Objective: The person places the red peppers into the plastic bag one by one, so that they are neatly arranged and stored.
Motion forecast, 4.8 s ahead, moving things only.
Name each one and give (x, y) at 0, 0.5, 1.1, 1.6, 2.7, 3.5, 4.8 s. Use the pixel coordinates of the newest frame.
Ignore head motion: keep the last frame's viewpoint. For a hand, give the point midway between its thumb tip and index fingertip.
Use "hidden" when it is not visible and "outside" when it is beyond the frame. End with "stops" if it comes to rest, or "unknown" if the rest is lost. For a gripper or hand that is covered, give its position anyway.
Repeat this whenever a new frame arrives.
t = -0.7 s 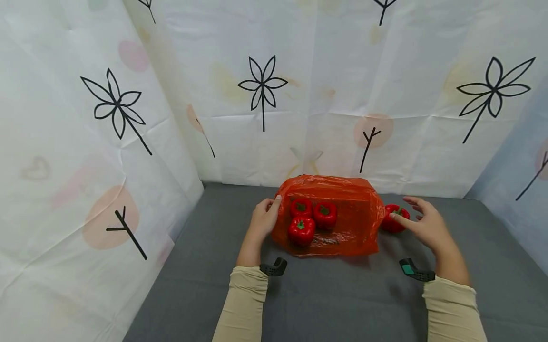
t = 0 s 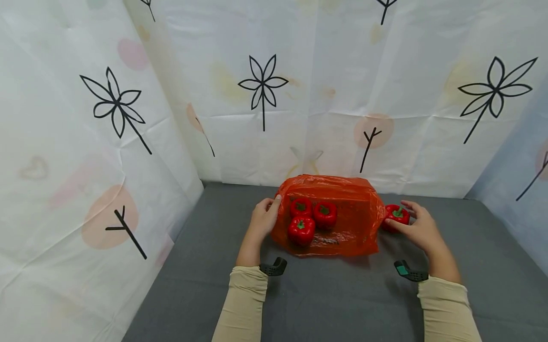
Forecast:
red bell pepper: (396, 218) (396, 217) (396, 218) (397, 218) (406, 198) (399, 193) (328, 228)
right hand: (395, 211) (394, 214) (395, 215) (395, 215) (409, 193) (401, 188) (324, 230)

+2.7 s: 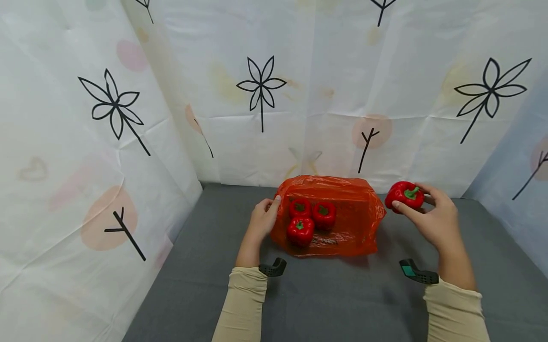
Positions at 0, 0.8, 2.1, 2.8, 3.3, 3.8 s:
red bell pepper: (404, 197) (396, 192) (328, 229) stops
right hand: (408, 193) (399, 188) (323, 230) stops

